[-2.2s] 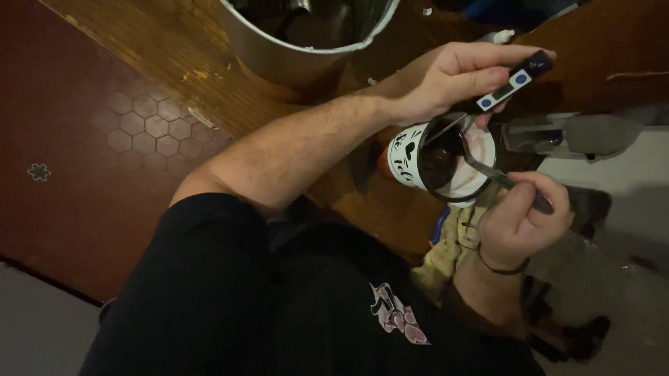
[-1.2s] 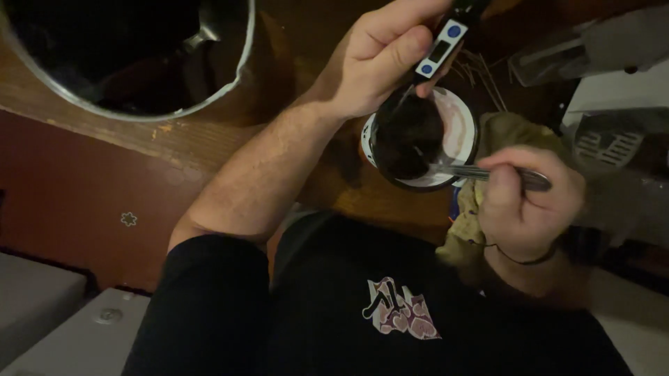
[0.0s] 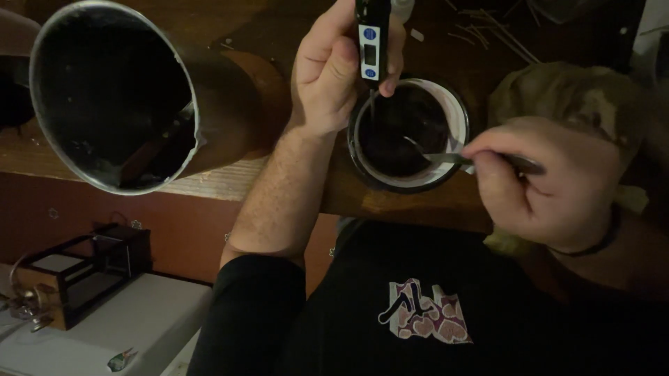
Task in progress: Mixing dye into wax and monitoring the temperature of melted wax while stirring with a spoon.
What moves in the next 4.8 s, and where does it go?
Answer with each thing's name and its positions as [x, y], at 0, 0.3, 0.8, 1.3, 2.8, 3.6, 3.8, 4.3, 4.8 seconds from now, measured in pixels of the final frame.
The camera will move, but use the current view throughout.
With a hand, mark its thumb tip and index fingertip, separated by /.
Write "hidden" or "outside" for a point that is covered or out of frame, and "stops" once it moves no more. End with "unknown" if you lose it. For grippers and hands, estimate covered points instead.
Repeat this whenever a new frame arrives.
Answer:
digital probe thermometer: [370, 54] [368, 55] [371, 55] [368, 53] [368, 53] [368, 55] [368, 57] [364, 66] [368, 68]
metal spoon: [470, 160] [474, 137] [479, 112] [506, 97] [520, 100] [463, 156] [459, 166] [467, 139] [474, 155]
left hand: [345, 49]/outside [340, 49]/outside [346, 50]/[366, 0] [343, 48]/outside [344, 48]/outside [342, 48]/outside [343, 52]/outside [339, 64]/[352, 6] [342, 67]/[355, 1]
right hand: [481, 140]/[468, 149] [498, 116]/[481, 129] [522, 75]/[507, 91] [585, 56]/[562, 71] [601, 68]/[581, 79] [474, 136]/[465, 153] [471, 150]/[463, 161] [488, 131]/[472, 142] [498, 136]/[479, 145]

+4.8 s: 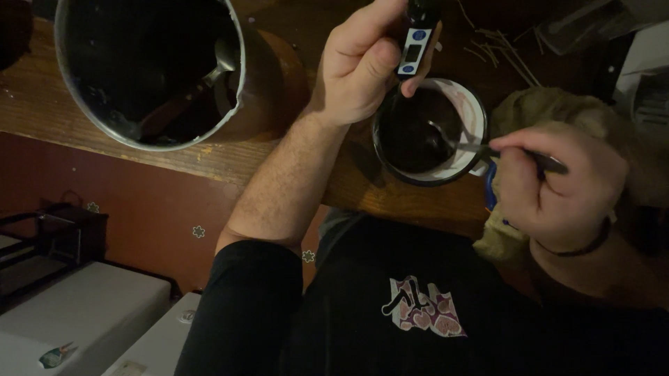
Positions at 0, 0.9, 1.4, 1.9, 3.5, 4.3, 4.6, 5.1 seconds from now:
digital probe thermometer: [413, 53] [414, 51] [414, 50] [415, 50] hidden [421, 43] [417, 37] [422, 32]
metal spoon: [491, 153] [497, 146] [481, 164] [492, 152] hidden [486, 209] [503, 142] [485, 160]
left hand: [387, 50]/outside [390, 51]/outside [387, 52]/outside [389, 52]/outside [413, 71]/[428, 97] [397, 31]/outside [394, 38]/outside [405, 37]/outside
right hand: [515, 137]/[497, 143] [519, 135]/[502, 141] [502, 143]/[488, 153] [522, 135]/[498, 145] unknown

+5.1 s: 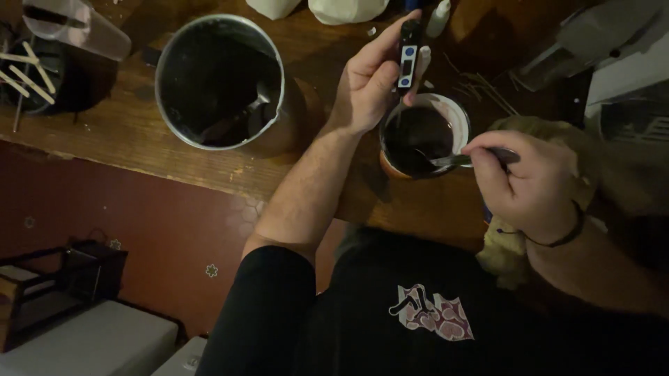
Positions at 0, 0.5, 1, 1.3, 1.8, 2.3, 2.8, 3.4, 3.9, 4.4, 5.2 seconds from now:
metal spoon: [463, 160] [472, 148] [472, 139] [470, 156] [472, 138] [469, 146] [470, 151] [474, 130] [476, 141] [478, 132] [472, 145]
left hand: [393, 69]/[415, 14] [394, 70]/[415, 16] [393, 72]/[410, 22] [392, 71]/[406, 22] [393, 70]/[406, 22] [395, 70]/[408, 25] [394, 70]/[410, 28] [390, 72]/[408, 33] [391, 72]/[409, 35] [390, 73]/[411, 39] [391, 72]/[411, 44]
right hand: [475, 141]/[468, 146] [489, 134]/[478, 141] [489, 130]/[482, 132] [486, 138]/[476, 145] [492, 130]/[481, 134] [490, 135]/[479, 138] [486, 136]/[476, 142] [511, 105]/[502, 114] [485, 136]/[481, 141] [505, 114]/[494, 121] [490, 136]/[476, 143]

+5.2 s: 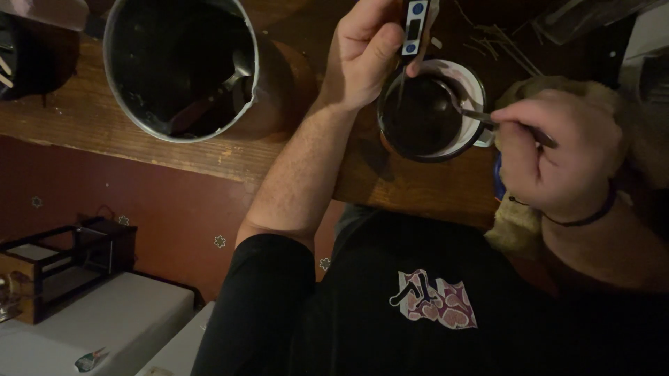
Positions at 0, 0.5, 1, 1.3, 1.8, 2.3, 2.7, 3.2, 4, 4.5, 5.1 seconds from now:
digital probe thermometer: [414, 29] [414, 29] [413, 29] [413, 28] [415, 29] [414, 29] [397, 28] [396, 25] [380, 20] [391, 23] [405, 30]
metal spoon: [491, 120] [493, 111] [502, 98] [501, 131] [485, 117] [506, 100] [496, 121] [487, 110] [485, 118] [481, 125] [479, 136]
left hand: [394, 34]/outside [395, 32]/[422, 6] [395, 33]/[422, 5] [396, 33]/outside [396, 34]/[422, 17] [395, 34]/[419, 2] [376, 30]/[408, 5] [374, 24]/[405, 13] [358, 9]/[394, 20] [369, 11]/[404, 17] [387, 25]/[400, 40]
right hand: [514, 108]/[497, 118] [523, 86]/[506, 98] [558, 63]/[548, 78] [532, 123]/[517, 131] [511, 91]/[494, 102] [562, 67]/[551, 81] [517, 114]/[502, 118] [511, 86]/[494, 96] [496, 115]/[490, 115] [490, 115]/[486, 120] [495, 119]/[483, 127]

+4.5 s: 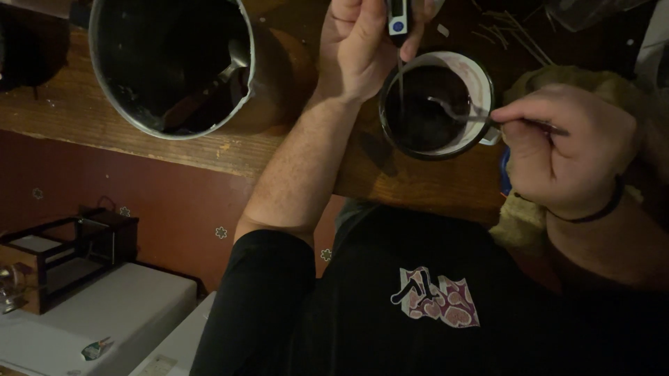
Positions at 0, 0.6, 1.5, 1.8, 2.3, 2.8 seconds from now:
digital probe thermometer: [397, 9] [412, 16] stops
left hand: outside/[411, 2] [393, 12]/[407, 28] [396, 9]/[415, 23] [395, 7]/[419, 19] [397, 8]/[411, 34] [400, 6]/[409, 32]
right hand: [501, 109]/[497, 114] [506, 113]/[493, 122] [515, 101]/[507, 104] [518, 106]/[500, 115] [523, 99]/[507, 103] [518, 101]/[505, 105]

